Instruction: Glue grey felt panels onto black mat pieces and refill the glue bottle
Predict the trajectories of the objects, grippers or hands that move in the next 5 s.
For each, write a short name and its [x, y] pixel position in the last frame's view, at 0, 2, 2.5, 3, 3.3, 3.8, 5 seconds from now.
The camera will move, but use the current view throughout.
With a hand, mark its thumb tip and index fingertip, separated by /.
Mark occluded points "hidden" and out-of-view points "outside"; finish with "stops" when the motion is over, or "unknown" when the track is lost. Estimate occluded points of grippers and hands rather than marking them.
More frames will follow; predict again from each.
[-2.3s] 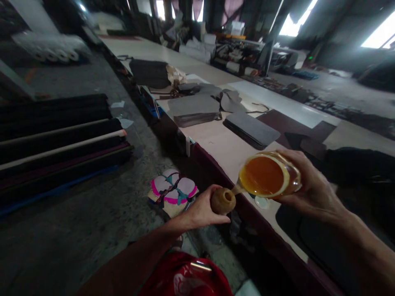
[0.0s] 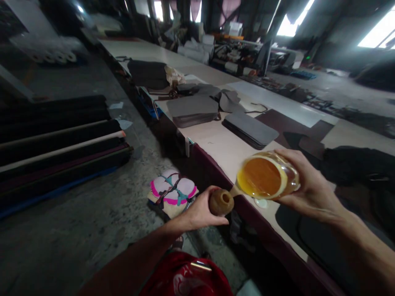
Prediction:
left hand: [228, 224]/[221, 192] [229, 232]/[220, 195] unknown

